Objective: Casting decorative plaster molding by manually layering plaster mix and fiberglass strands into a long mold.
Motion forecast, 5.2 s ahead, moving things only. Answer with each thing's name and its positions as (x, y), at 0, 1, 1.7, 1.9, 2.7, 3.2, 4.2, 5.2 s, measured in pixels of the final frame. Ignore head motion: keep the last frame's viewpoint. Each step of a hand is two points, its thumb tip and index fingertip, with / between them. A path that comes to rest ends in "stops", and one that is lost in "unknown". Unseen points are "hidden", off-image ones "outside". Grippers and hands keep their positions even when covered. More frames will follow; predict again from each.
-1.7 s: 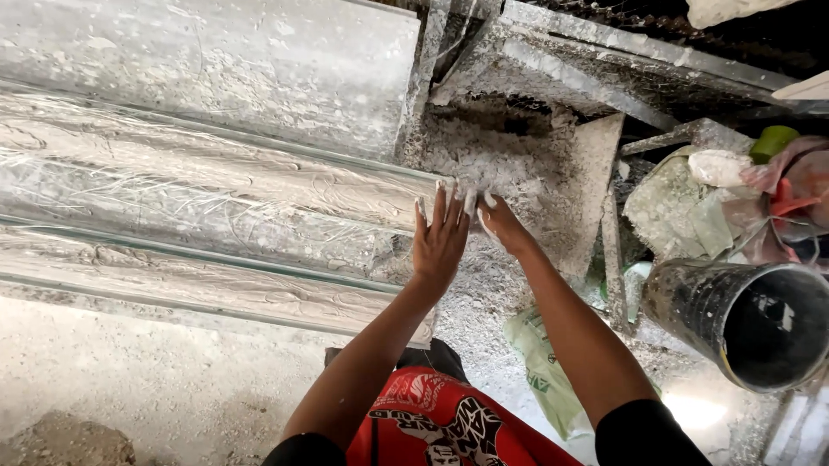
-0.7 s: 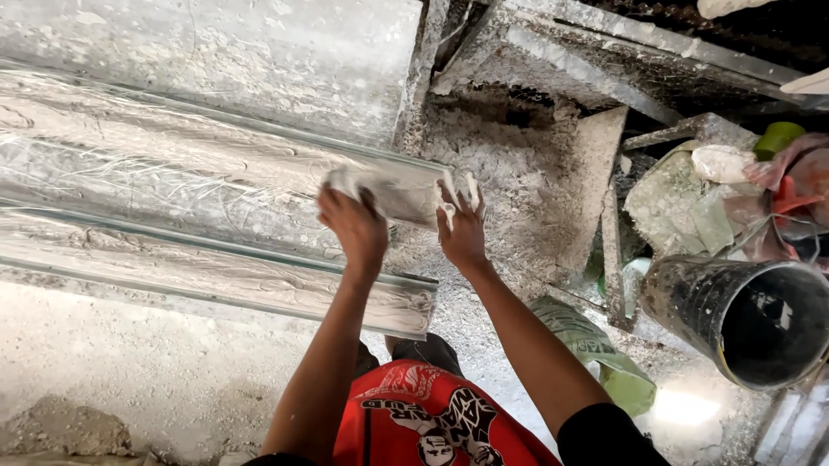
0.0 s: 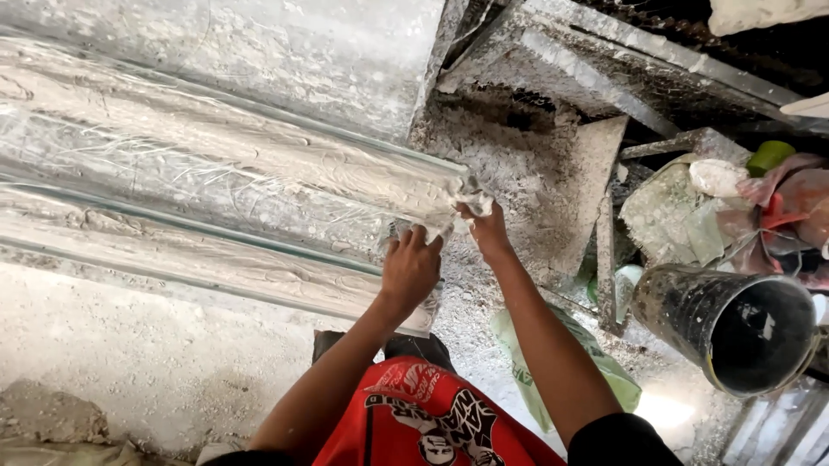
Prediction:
left hand: (436, 254)/(437, 243) (357, 228)/(355, 220) (247, 187)/(245, 177) (186, 163)/(184, 156) outside outside outside outside
right hand: (458, 207)/(468, 203) (354, 202)/(335, 165) (231, 166)/(196, 116) (174, 146)/(128, 94) outside outside outside outside

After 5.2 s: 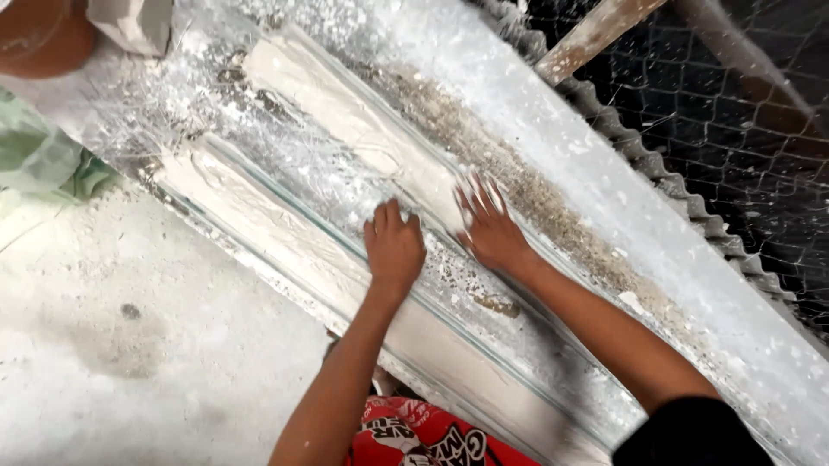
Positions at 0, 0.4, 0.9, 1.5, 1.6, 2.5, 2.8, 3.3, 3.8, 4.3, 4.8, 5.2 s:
left hand: (414, 221)/(411, 217) (383, 195)/(375, 192) (269, 65)/(265, 79) (264, 100)/(270, 93) (258, 87)/(263, 82) (326, 241)/(302, 226) (475, 418)/(463, 396) outside outside outside outside outside
right hand: (455, 233)/(458, 188) (407, 198)/(407, 149) (264, 66)/(272, 25) (341, 133)/(348, 87) (342, 139)/(356, 92) (429, 202)/(460, 177) (561, 308)/(588, 285) (721, 438)/(745, 419) outside outside outside outside

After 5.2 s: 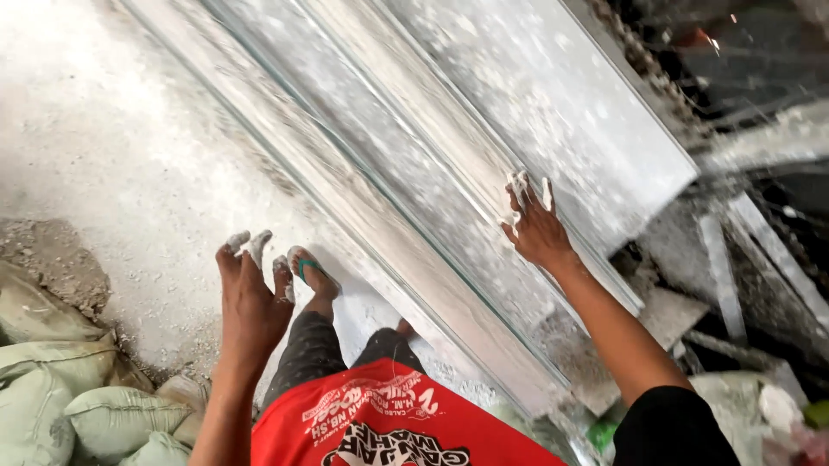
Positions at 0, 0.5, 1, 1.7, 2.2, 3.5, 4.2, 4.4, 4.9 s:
left hand: (282, 263)/(267, 236) (34, 97)/(7, 57) outside outside outside unknown
right hand: (501, 223)/(506, 183) (331, 17)/outside outside outside outside outside outside unknown

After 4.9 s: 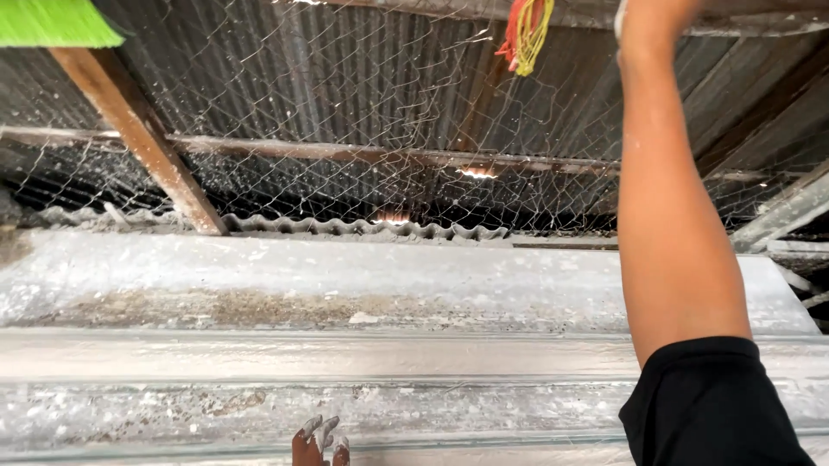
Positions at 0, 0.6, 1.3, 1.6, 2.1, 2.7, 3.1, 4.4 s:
yellow string loop: hidden (260, 440) outside outside outside outside stops
yellow string loop: hidden (225, 463) outside outside outside outside outside outside
left hand: (317, 425)/(322, 420) outside outside outside outside outside outside outside
right hand: outside (267, 460)/(278, 448) outside outside outside outside outside outside

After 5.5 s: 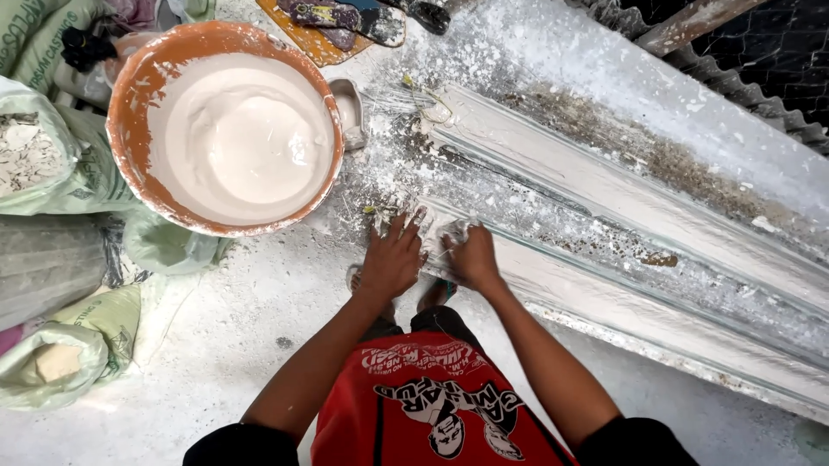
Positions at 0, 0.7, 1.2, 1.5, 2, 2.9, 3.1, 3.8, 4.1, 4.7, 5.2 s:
left hand: (421, 255)/(415, 239) (487, 283)/(479, 259) (424, 261)/(415, 241) (411, 256)/(408, 238) (387, 271)/(375, 258) (403, 371)/(382, 359) (390, 395)/(367, 380) (369, 375)/(348, 360) (392, 361)/(373, 342) (443, 331)/(434, 320) (446, 328)/(436, 316)
right hand: (442, 238)/(460, 242) (536, 257)/(536, 260) (404, 235)/(413, 217) (412, 232)/(418, 212) (418, 241)/(431, 212) (430, 249)/(424, 227) (359, 218)/(351, 190) (441, 168)/(442, 180) (389, 224)/(413, 212) (611, 316)/(623, 290) (642, 252)/(639, 244)

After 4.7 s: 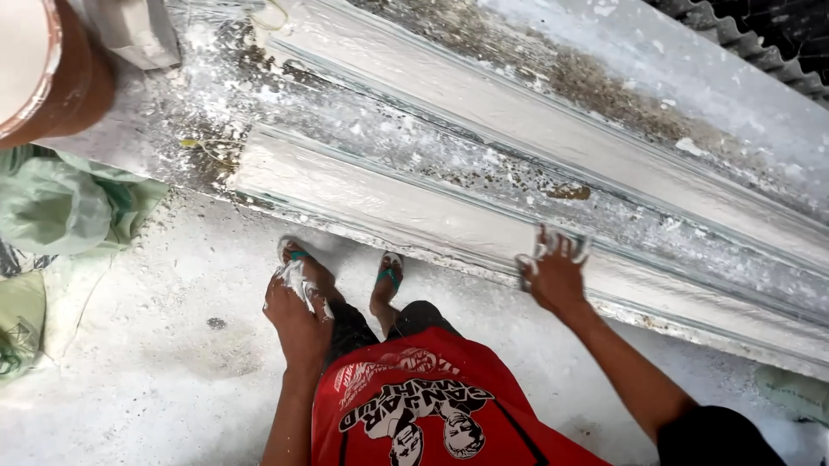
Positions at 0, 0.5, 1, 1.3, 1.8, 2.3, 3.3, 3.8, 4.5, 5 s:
yellow string loop: (271, 16) (271, 16) (271, 16) (271, 16) outside (249, 4) (268, 22) (269, 18) (242, 9) (242, 9)
left hand: (311, 290)/(298, 277) (306, 285)/(292, 272) (268, 258)/(247, 241) (249, 127)/(236, 117) (246, 13)/outside (251, 12)/(252, 8) (245, 13)/outside (243, 25)/(232, 12) (307, 54)/(297, 43) (401, 83)/(391, 68)
right hand: (526, 265)/(539, 235) (538, 185)/(539, 178) (480, 1)/outside outside (256, 9)/outside (280, 48)/outside outside (317, 44)/(357, 37) (373, 73)/(394, 68) (471, 88)/(489, 82)

